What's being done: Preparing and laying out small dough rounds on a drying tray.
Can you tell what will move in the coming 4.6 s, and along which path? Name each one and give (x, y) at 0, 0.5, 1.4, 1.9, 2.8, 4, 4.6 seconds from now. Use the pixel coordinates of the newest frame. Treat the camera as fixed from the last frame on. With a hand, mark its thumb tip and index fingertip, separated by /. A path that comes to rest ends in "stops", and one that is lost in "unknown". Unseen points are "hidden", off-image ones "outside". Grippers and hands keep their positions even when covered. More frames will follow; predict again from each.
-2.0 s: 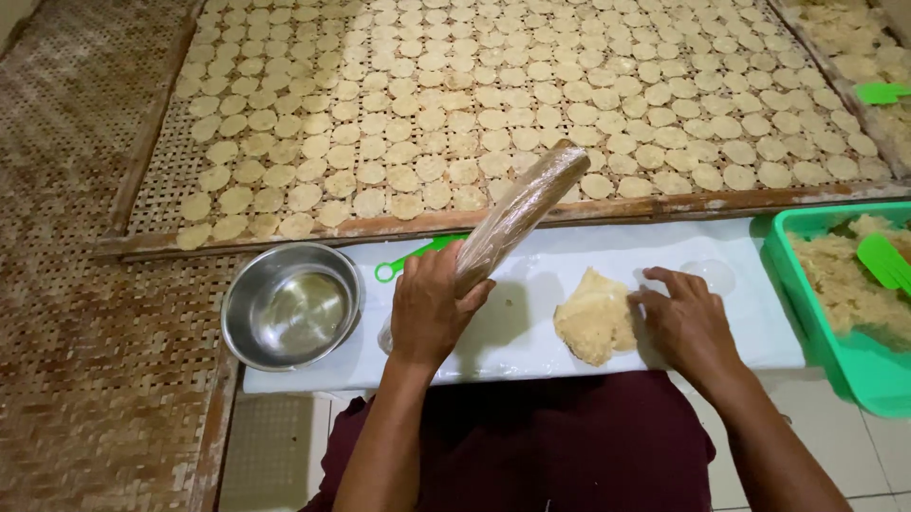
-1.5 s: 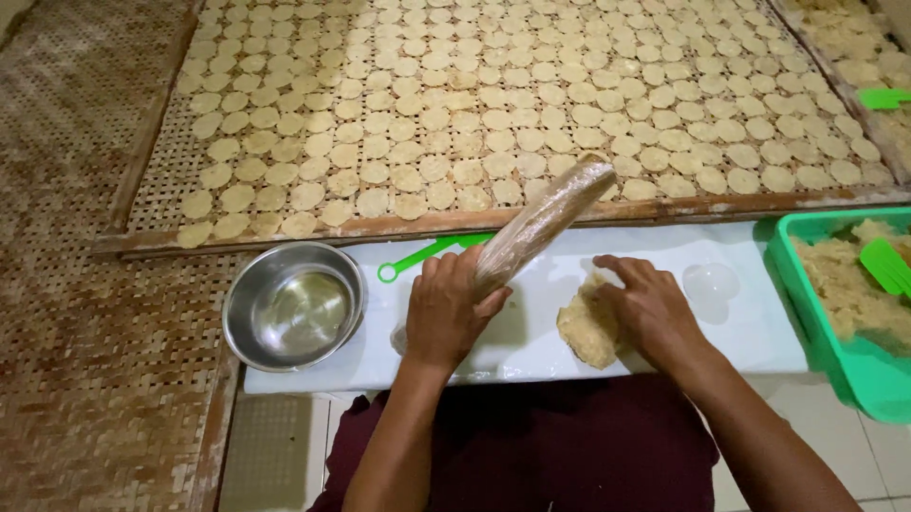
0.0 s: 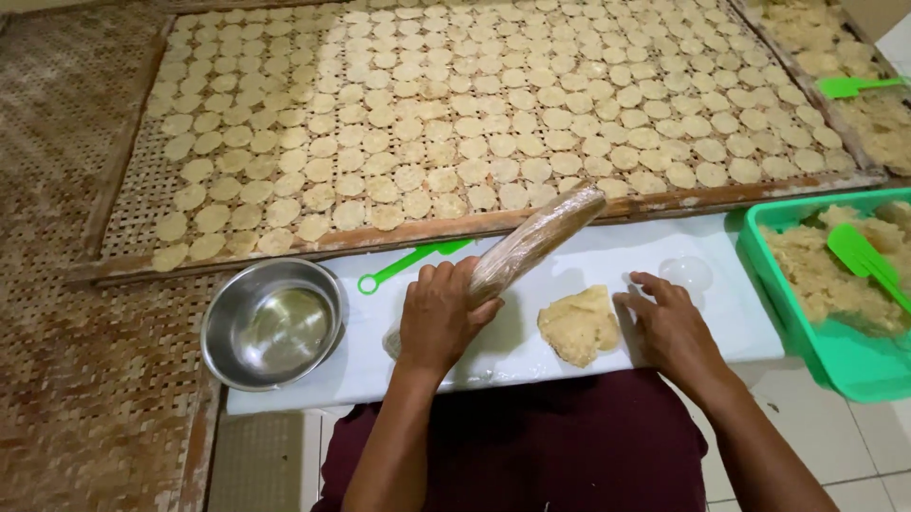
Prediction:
plastic-wrapped wooden rolling pin: (498, 267) (504, 272) (568, 271) (571, 278) (575, 298) (585, 280) (584, 259)
left hand: (498, 301)/(474, 262) (504, 305)/(482, 266) (574, 234)/(587, 191) (572, 258)/(581, 216) (584, 310)/(566, 274) (579, 259)/(591, 215) (580, 213)/(590, 170)
right hand: (642, 318)/(619, 302) (624, 340)/(582, 301) (637, 245)/(628, 213) (640, 262)/(633, 224) (635, 352)/(636, 304) (653, 271)/(647, 234) (646, 217)/(648, 188)

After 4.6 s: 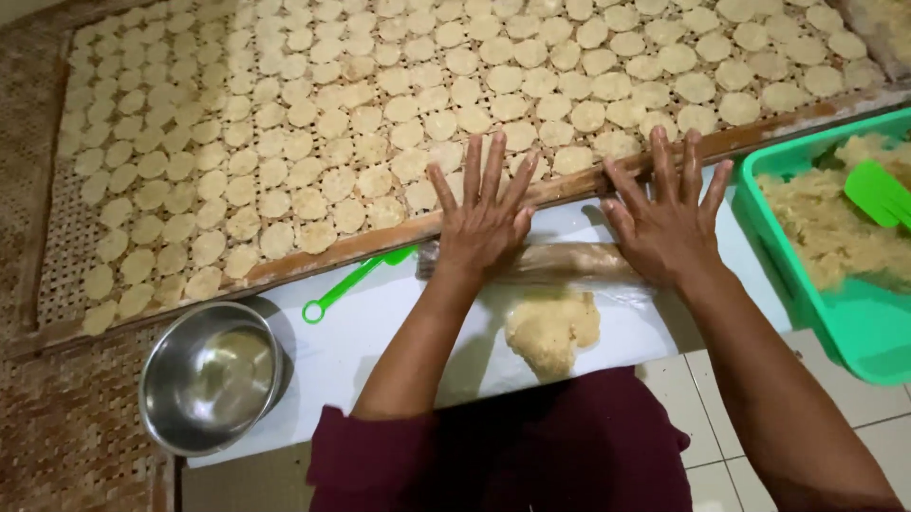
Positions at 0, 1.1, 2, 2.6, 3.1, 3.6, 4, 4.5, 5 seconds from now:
plastic-wrapped wooden rolling pin: (541, 263) (510, 262) (459, 232) (465, 245) (485, 296) (514, 288) (523, 268) (515, 289) (519, 268)
lump of yellow dough: (551, 327) (551, 327) (551, 327) (528, 336) (525, 352) (537, 334) (549, 325) stops
left hand: (531, 210)/(534, 160) (489, 288)/(481, 248) (431, 281)/(407, 227) (437, 298)/(415, 242) (464, 321)/(466, 280) (512, 287)/(512, 246) (510, 234)/(511, 186) (512, 284)/(503, 231) (509, 237)/(506, 187)
right hand: (608, 206)/(610, 167) (591, 289)/(572, 234) (594, 260)/(583, 240) (566, 335)/(555, 327) (583, 305)/(580, 278) (598, 263)/(580, 224) (599, 216)/(590, 177) (602, 264)/(588, 219) (593, 216)/(587, 169)

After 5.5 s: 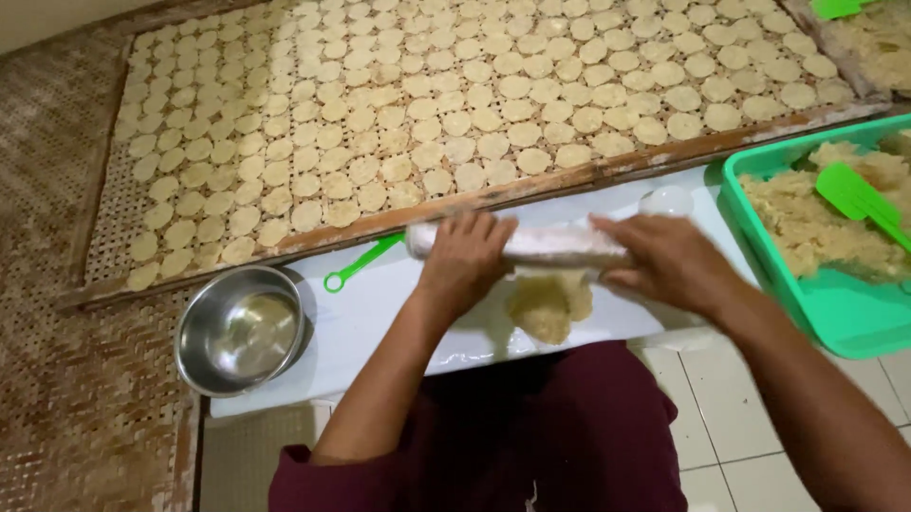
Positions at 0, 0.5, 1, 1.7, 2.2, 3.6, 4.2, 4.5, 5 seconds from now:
plastic-wrapped wooden rolling pin: (527, 245) (537, 274) (539, 232) (521, 268) (508, 225) (522, 244) (519, 257) (522, 226) (524, 251)
lump of yellow dough: (549, 303) (559, 302) (559, 282) (549, 296) (545, 290) (545, 290) (550, 285) stops
left hand: (515, 258)/(511, 218) (538, 275)/(525, 223) (532, 205)/(524, 158) (529, 291)/(510, 250) (511, 253)/(496, 213) (506, 266)/(511, 217) (518, 238)/(515, 193) (510, 200)/(507, 150) (535, 257)/(514, 206)
right hand: (608, 282)/(593, 218) (601, 295)/(606, 230) (606, 202)/(604, 163) (587, 278)/(583, 227) (581, 233)/(570, 195) (597, 250)/(576, 205) (587, 236)/(585, 188) (578, 185)/(576, 143) (581, 224)/(583, 178)

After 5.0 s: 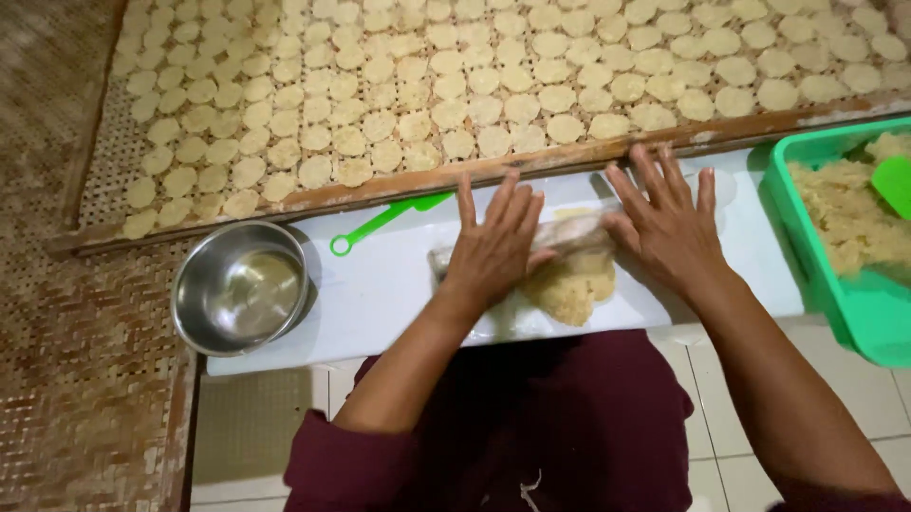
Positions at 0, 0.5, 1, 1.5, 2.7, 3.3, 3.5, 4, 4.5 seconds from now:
plastic-wrapped wooden rolling pin: (544, 243) (537, 219) (537, 214) (564, 252) (404, 267) (398, 261) stops
lump of yellow dough: (568, 279) (564, 276) (564, 276) (576, 286) (549, 279) stops
small clear plastic cup: (709, 196) (709, 196) (709, 196) (709, 196) (571, 234) (571, 232) (570, 227) (570, 225) (666, 212)
left hand: (555, 251)/(537, 195) (540, 238)/(542, 186) (549, 234)/(549, 185) (554, 256)/(588, 234) (460, 208)/(444, 152) (441, 206)/(421, 150) (441, 208)/(423, 153) (442, 216)/(429, 169) (437, 224)/(425, 179)
right hand: (607, 220)/(614, 171) (623, 165)/(619, 126) (587, 202)/(589, 150) (620, 281)/(626, 226) (582, 250)/(553, 220) (579, 250)/(557, 215) (582, 253)/(558, 215) (581, 249)/(554, 214) (667, 232)/(658, 191)

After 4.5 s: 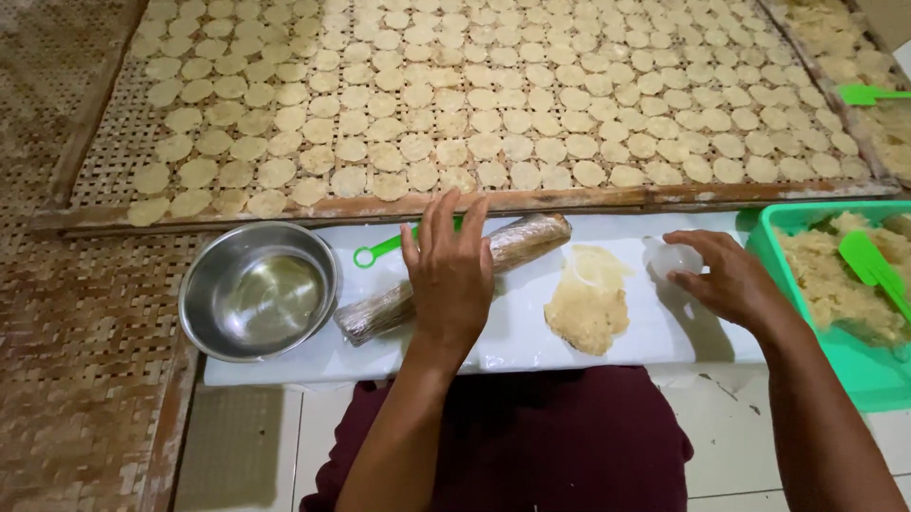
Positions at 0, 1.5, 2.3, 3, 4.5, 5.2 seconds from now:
small clear plastic cup: (678, 260) (600, 264) (595, 256) (600, 254) (682, 244) hidden
left hand: (482, 246)/(480, 201) (504, 256)/(506, 208) (509, 259)/(513, 214) (511, 260)/(518, 222) (515, 275)/(526, 236) (521, 275)/(533, 239)
right hand: (678, 279)/(670, 241) (605, 287)/(587, 249) (594, 272)/(579, 235) (597, 275)/(585, 241) (669, 261)/(668, 226) (601, 250)/(583, 244)

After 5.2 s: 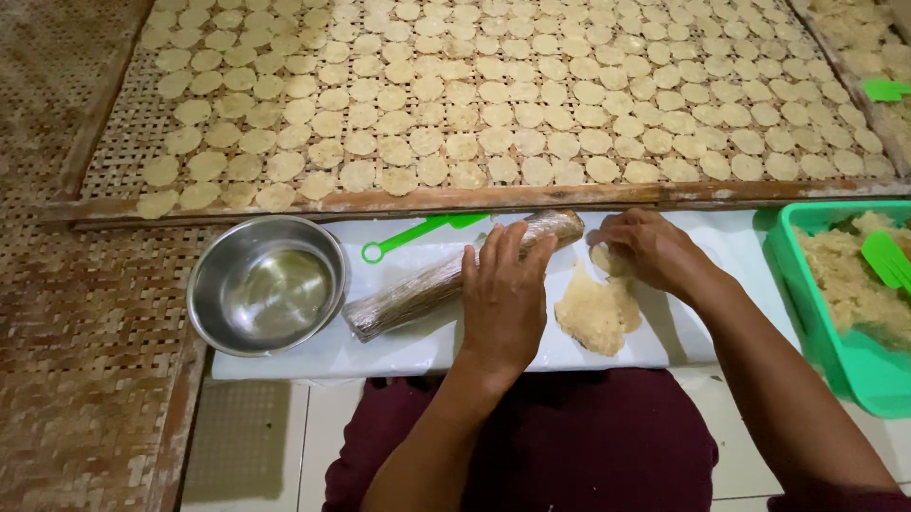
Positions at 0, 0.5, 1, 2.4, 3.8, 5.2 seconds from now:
thin dough round: (608, 257) (616, 266) (613, 289) (661, 348) (396, 273) (68, 75)
left hand: (534, 276)/(547, 239) (558, 273)/(558, 219) (570, 280)/(580, 240) (569, 309)/(572, 269) (410, 241)/(426, 209) unknown
right hand: (615, 250)/(596, 244) (625, 256)/(621, 251) (631, 272)/(605, 261) (647, 299)/(624, 260) (488, 229)/(467, 188) (144, 51)/(115, 45)

